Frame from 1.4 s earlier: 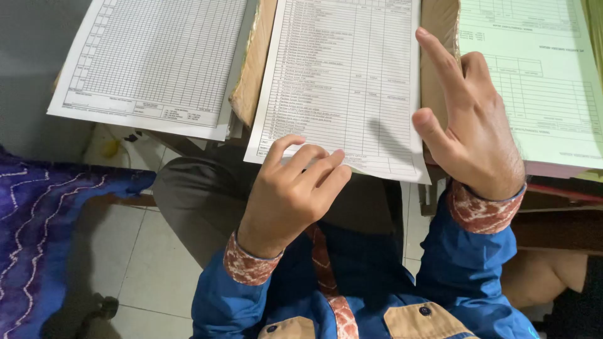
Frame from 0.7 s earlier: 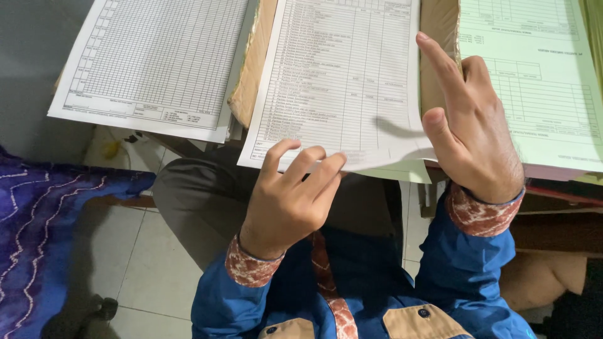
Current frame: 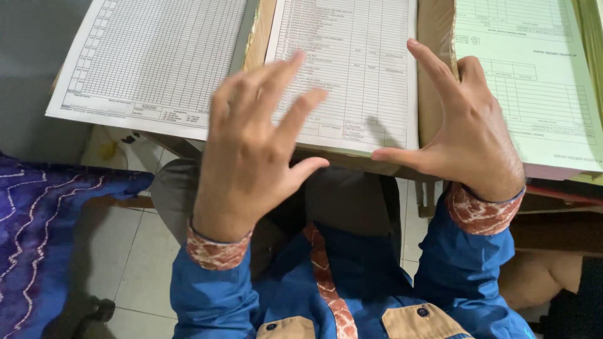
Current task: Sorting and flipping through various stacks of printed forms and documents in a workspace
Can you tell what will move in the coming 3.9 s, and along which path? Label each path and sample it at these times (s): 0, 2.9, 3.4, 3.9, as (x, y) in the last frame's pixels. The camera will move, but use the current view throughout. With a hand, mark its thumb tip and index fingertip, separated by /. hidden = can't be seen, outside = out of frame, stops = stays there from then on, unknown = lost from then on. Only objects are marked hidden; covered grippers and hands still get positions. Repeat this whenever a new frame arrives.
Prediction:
yellow four-panel form: hidden hidden (487, 69) (385, 57)
left hand: (324, 158)/(315, 88) (319, 190)/(320, 173) (325, 179)/(323, 167) (287, 131)/(294, 140)

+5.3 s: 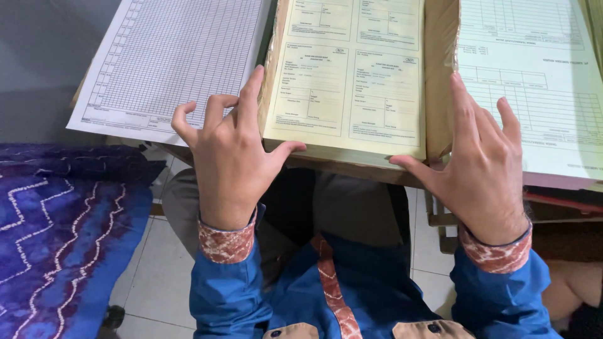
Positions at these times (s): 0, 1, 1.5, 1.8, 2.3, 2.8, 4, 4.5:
yellow four-panel form: (351, 49) (354, 33) (354, 33) (354, 33) (354, 33) hidden hidden hidden
pale green table form: (526, 61) (563, 65) (479, 95) (403, 123) (376, 116) (347, 45) (352, 42) (352, 42)
left hand: (307, 146)/(256, 71) (311, 154)/(273, 127) (282, 92)/(295, 79) (307, 156)/(292, 163) (399, 189)/(404, 189) (385, 128)/(394, 99) (311, 125)/(285, 33) (312, 123)/(302, 64)
right hand: (388, 161)/(461, 78) outside/(601, 116) unknown

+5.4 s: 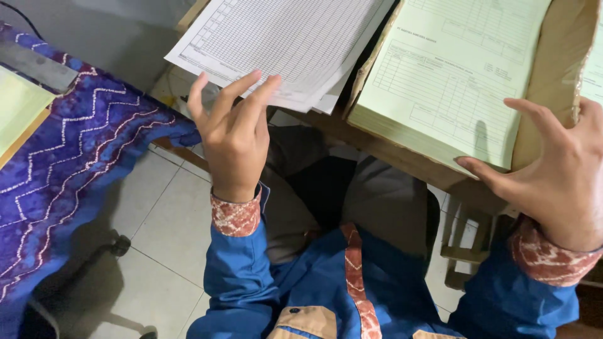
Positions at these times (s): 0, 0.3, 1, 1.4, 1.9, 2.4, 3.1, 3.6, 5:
white grid form: (287, 28) (293, 28) (473, 51) (473, 68) (468, 72) (481, 55) stops
left hand: (269, 90)/(277, 79) (276, 88)/(288, 80) (475, 158)/(487, 149) (489, 178)/(485, 171) (380, 133)/(396, 110) (380, 126)/(397, 36) (390, 135)/(387, 28) (373, 120)/(397, 22) (411, 164)/(423, 62)
right hand: (461, 163)/(512, 100) (462, 165)/(513, 101) (583, 150)/outside (486, 175)/outside (471, 192)/(601, 81) (474, 163)/(600, 80) (473, 162)/(597, 81) (464, 165)/(595, 82) (595, 162)/outside

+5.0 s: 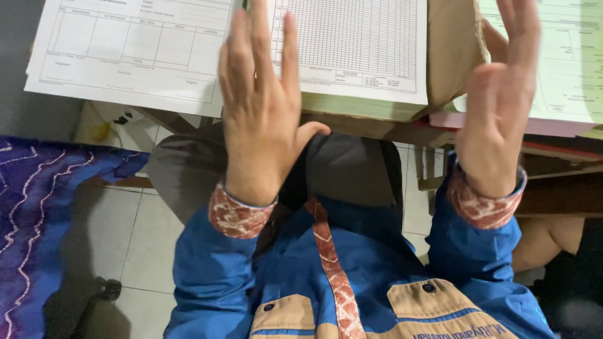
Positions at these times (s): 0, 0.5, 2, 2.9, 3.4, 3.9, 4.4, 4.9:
white grid form: (351, 21) (351, 21) (342, 29) (343, 19) (346, 19) (341, 18) (342, 14) (339, 8)
cardboard tray with stacked forms: (354, 34) (354, 34) (346, 41) (347, 32) (350, 32) (345, 32) (346, 28) (345, 23)
left hand: (332, 125)/(292, 15) (333, 123)/(280, 100) (282, 129)/(232, 97) (299, 131)/(244, 93) (299, 132)/(242, 88) (320, 130)/(242, 83) (330, 129)/(247, 93) (332, 133)/(248, 94)
right hand: (473, 78)/outside (479, 153)/(539, 91) (405, 171)/(450, 129) (384, 174)/(435, 114) (389, 171)/(442, 111) (373, 173)/(443, 98) (357, 166)/(440, 105) (355, 160)/(441, 104)

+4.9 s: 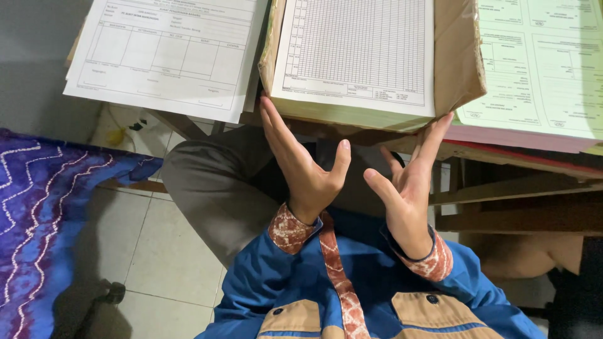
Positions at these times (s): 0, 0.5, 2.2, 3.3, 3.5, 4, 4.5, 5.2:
white grid form: (358, 26) (353, 26) outside outside outside outside outside hidden
yellow two-table form: hidden hidden outside (410, 47) (386, 63) (362, 61) (362, 54) (356, 33)
cardboard tray with stacked forms: (362, 40) (359, 39) (368, 17) stops
left hand: (345, 142)/(268, 103) (330, 130)/(257, 91) (362, 165)/(359, 134) (306, 135)/(316, 114) (309, 148)/(298, 115) (304, 152)/(295, 135) (305, 146)/(282, 114) (303, 125)/(287, 109)
right hand: (367, 167)/(451, 117) (379, 170)/(453, 113) outside (526, 143)/(484, 146) (497, 143)/(461, 143) (455, 142)/(434, 142) (438, 144)/(434, 146) (417, 138)/(427, 138)

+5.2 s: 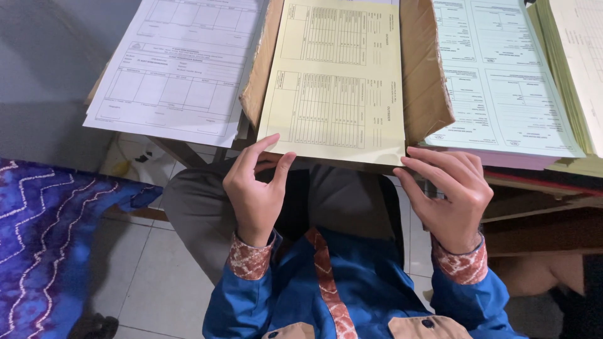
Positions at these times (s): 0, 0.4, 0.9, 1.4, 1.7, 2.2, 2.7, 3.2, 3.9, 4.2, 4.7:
yellow two-table form: (335, 75) (336, 69) (338, 56) (336, 54) (336, 54) (336, 54) (336, 54) (334, 66) (334, 58) stops
left hand: (293, 152)/(279, 139) (290, 149)/(274, 131) (291, 137)/(280, 127) (312, 139)/(277, 99) (311, 152)/(276, 39) (297, 135)/(261, 34) (295, 133)/(262, 35) (344, 151)/(344, 127) (338, 147)/(339, 125) (340, 150)/(341, 125) (334, 149)/(335, 128)
right hand: (396, 163)/(404, 162) (401, 153)/(398, 157) (403, 148)/(409, 152) (397, 139)/(449, 88) (367, 146)/(430, 70) (370, 138)/(434, 69) (368, 139)/(431, 70) (408, 136)/(428, 75) (373, 152)/(429, 73) (378, 144)/(427, 74) (377, 145)/(428, 76)

